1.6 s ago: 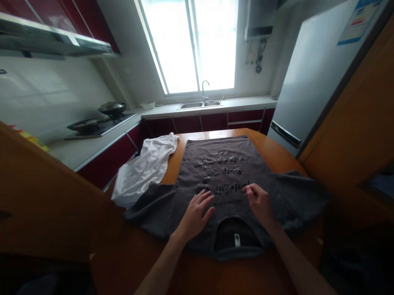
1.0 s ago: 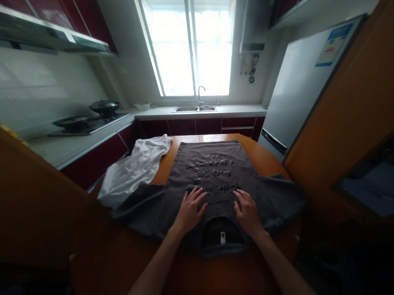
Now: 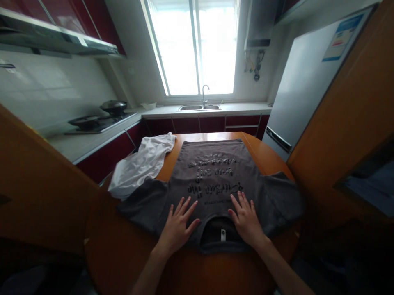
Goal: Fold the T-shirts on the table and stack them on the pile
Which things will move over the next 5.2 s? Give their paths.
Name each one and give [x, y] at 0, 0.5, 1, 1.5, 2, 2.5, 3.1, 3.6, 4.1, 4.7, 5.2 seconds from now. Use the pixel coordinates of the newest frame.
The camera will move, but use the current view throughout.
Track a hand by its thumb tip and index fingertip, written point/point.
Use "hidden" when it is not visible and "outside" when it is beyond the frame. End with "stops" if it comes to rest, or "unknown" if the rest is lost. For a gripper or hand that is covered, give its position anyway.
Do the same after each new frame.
left hand: [197, 220]/[197, 202] [196, 209]/[197, 196] [195, 211]/[197, 195] [195, 211]/[197, 194] [195, 211]/[197, 194] [187, 187]/[187, 178] [193, 186]/[191, 177] [180, 256]/[189, 236] [175, 242]/[185, 241] [189, 217]/[191, 202] [168, 212]/[169, 199]
right hand: [230, 209]/[231, 196] [231, 162]/[222, 165] [245, 145]/[235, 148] [236, 139]/[227, 140] [258, 140]/[246, 136] [236, 183]/[231, 176] [247, 207]/[242, 198] [256, 253]/[249, 238] [254, 239]/[251, 243] [253, 219]/[253, 204] [253, 212]/[250, 201]

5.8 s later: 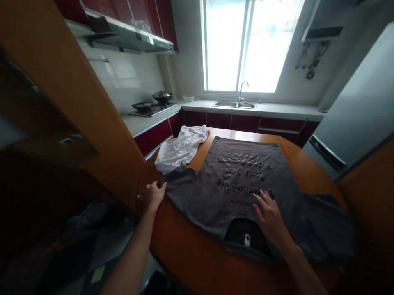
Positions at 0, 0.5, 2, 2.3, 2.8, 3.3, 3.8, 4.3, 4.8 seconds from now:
left hand: [164, 184]/[159, 185] [172, 175]/[167, 168] [205, 173]/[206, 171] [211, 175]/[216, 175] [211, 178]/[218, 177] [213, 183]/[218, 176] [201, 171]/[203, 167] [204, 173]/[205, 171] [203, 171]/[206, 168]
right hand: [256, 206]/[254, 197] [242, 199]/[239, 194] [234, 192]/[224, 196] [232, 192]/[224, 196] [227, 196]/[220, 196] [225, 202]/[221, 194] [220, 207]/[219, 194] [222, 206]/[221, 198] [221, 209]/[222, 198]

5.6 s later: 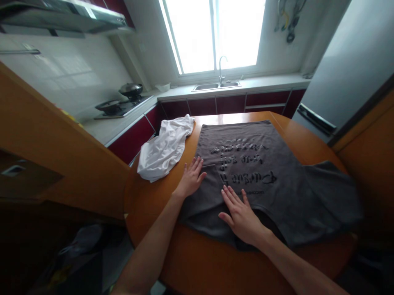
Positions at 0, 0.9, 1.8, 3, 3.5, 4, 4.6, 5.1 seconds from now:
left hand: [206, 174]/[205, 162] [207, 180]/[210, 168] [204, 187]/[208, 174] [226, 185]/[222, 173] [226, 185]/[222, 173] [226, 186]/[223, 174] [268, 182]/[270, 177] [303, 181]/[304, 167]

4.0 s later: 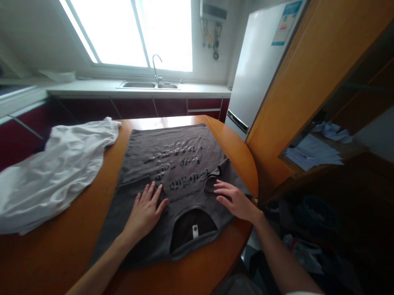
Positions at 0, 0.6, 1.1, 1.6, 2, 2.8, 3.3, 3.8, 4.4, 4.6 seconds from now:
left hand: [164, 199]/[161, 187] [198, 184]/[201, 178] [229, 174]/[228, 162] [216, 160]/[222, 155] [221, 166]/[221, 157] [139, 190]/[140, 179] [139, 195]/[136, 183] [136, 192]/[137, 180] [135, 192]/[136, 181] [137, 193]/[138, 183]
right hand: [218, 197]/[213, 194] [261, 187]/[254, 180] [252, 202]/[244, 194] [251, 203]/[243, 195] [251, 203]/[244, 194] [222, 166]/[221, 158] [213, 170]/[217, 161] [209, 192]/[210, 192] [216, 177]/[213, 179] [215, 164]/[217, 157]

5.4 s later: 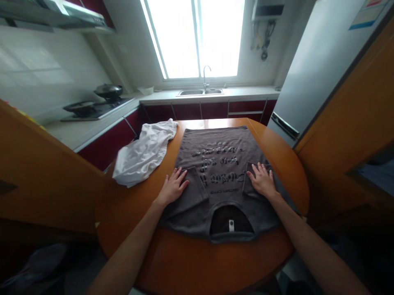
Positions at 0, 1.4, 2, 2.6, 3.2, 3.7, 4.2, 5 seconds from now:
dark gray printed T-shirt: [220, 170] [220, 170] [220, 170] [221, 171] [222, 172] [222, 170] [222, 171] [222, 179]
left hand: [187, 181]/[187, 171] [194, 185]/[195, 175] [185, 182]/[188, 174] [177, 235]/[190, 229] [162, 225]/[178, 218] [158, 224]/[173, 222] [159, 224]/[171, 220] [146, 234]/[160, 232]
right hand: [248, 172]/[252, 165] [249, 172]/[252, 166] [258, 171]/[257, 164] [278, 222]/[272, 217] [293, 220]/[277, 209] [295, 217]/[287, 213] [296, 217]/[286, 212] [300, 231]/[291, 227]

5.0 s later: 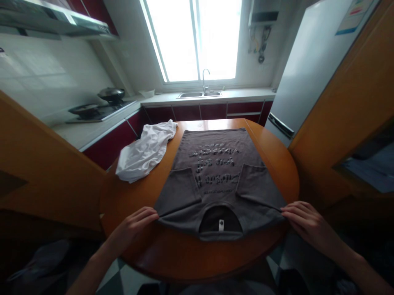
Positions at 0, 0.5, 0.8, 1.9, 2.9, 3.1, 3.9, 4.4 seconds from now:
dark gray printed T-shirt: [217, 173] [215, 180] [215, 170] [216, 158] stops
left hand: [147, 221]/[160, 220] [143, 217]/[152, 216] [156, 180]/[159, 177] [172, 159]/[172, 159] [214, 170]/[212, 159] [214, 170]/[213, 160] [213, 170]/[212, 160] [182, 168]/[183, 160]
right hand: [288, 219]/[280, 216] [294, 216]/[287, 213] [279, 179]/[277, 176] [257, 154]/[259, 154] [218, 167]/[221, 158] [218, 166]/[221, 158] [225, 164]/[228, 156] [251, 163]/[249, 156]

